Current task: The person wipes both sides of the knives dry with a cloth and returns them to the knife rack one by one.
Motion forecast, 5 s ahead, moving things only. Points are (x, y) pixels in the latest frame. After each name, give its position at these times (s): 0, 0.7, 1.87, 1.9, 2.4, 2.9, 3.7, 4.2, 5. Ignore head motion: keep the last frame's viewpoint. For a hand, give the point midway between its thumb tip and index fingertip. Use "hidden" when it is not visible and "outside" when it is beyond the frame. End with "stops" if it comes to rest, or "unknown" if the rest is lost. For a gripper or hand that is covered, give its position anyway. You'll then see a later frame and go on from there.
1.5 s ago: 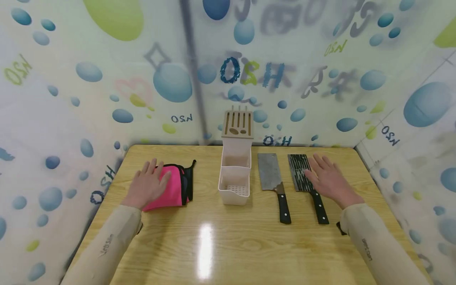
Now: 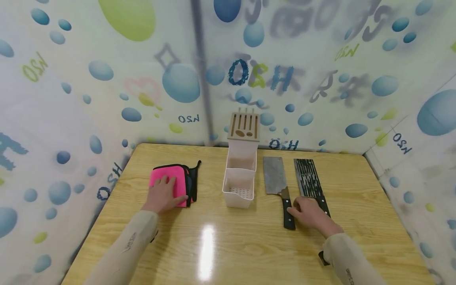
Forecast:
pink cloth with black trim: (175, 184) (174, 185) (176, 188) (176, 188) (177, 187) (178, 186) (185, 173) (193, 162) (222, 142)
plain steel cleaver with black handle: (278, 185) (278, 185) (280, 179) (280, 179) (280, 174) (283, 169) (284, 156) (283, 147) (255, 154)
left hand: (176, 187) (178, 189) (177, 197) (177, 197) (178, 196) (178, 194) (181, 179) (189, 164) (220, 145)
right hand: (287, 211) (284, 215) (290, 203) (289, 202) (289, 190) (295, 187) (294, 179) (292, 174) (267, 180)

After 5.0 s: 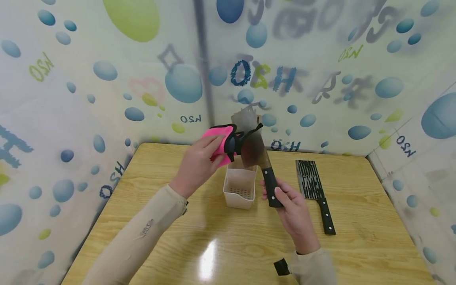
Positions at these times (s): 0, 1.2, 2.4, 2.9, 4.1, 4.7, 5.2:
pink cloth with black trim: (223, 142) (224, 136) (224, 140) (220, 140) (214, 125) (223, 137) (217, 131)
plain steel cleaver with black handle: (256, 155) (250, 147) (257, 144) (254, 145) (247, 149) (248, 153) (243, 154)
left hand: (221, 145) (235, 136) (235, 143) (234, 142) (232, 127) (237, 137) (232, 129)
right hand: (268, 181) (253, 171) (259, 168) (257, 171) (254, 178) (253, 178) (250, 181)

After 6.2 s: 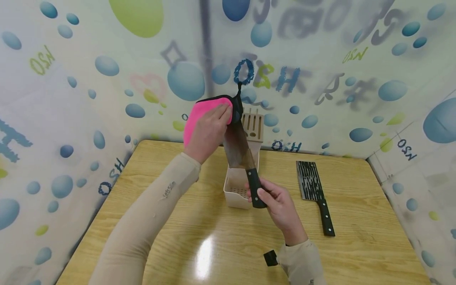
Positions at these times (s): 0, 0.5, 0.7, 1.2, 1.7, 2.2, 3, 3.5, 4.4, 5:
pink cloth with black trim: (212, 116) (210, 114) (207, 115) (207, 118) (211, 124) (214, 129) (216, 130) (223, 130) (218, 119) (225, 128)
left hand: (225, 115) (223, 112) (221, 111) (222, 116) (226, 124) (229, 129) (230, 129) (237, 130) (234, 120) (239, 129)

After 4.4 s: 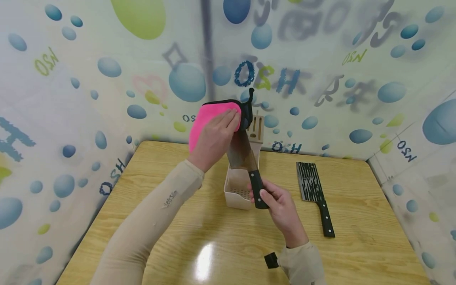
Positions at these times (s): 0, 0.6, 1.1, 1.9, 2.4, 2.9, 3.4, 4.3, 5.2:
pink cloth with black trim: (219, 120) (226, 129) (229, 133) (228, 141) (219, 135) (216, 128) (216, 125) (223, 128) (234, 136)
left hand: (234, 121) (239, 130) (240, 138) (234, 143) (226, 136) (223, 127) (223, 122) (230, 129) (242, 139)

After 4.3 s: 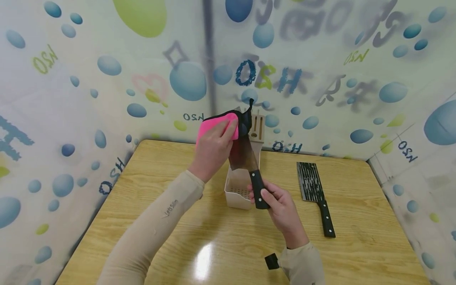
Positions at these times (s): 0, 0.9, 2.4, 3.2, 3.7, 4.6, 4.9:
pink cloth with black trim: (224, 127) (235, 136) (230, 139) (232, 129) (221, 125) (231, 132) (234, 136)
left hand: (231, 128) (244, 138) (236, 141) (233, 130) (230, 122) (242, 131) (246, 136)

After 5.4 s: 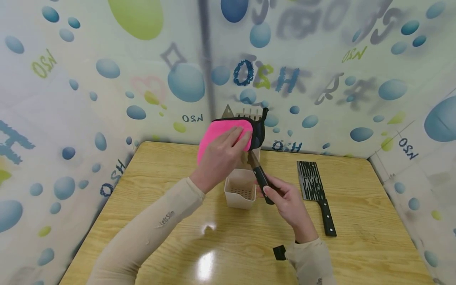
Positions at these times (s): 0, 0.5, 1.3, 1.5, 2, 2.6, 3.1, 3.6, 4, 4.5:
pink cloth with black trim: (230, 138) (220, 132) (215, 125) (223, 131) (233, 144) (236, 155) (237, 158) (230, 152) (222, 143) (210, 135)
plain steel cleaver with black handle: (249, 156) (246, 155) (242, 156) (244, 156) (252, 159) (242, 131) (244, 133) (233, 127) (248, 159) (245, 155)
left hand: (242, 137) (232, 130) (227, 126) (232, 130) (243, 144) (247, 158) (248, 162) (241, 153) (233, 144) (221, 135)

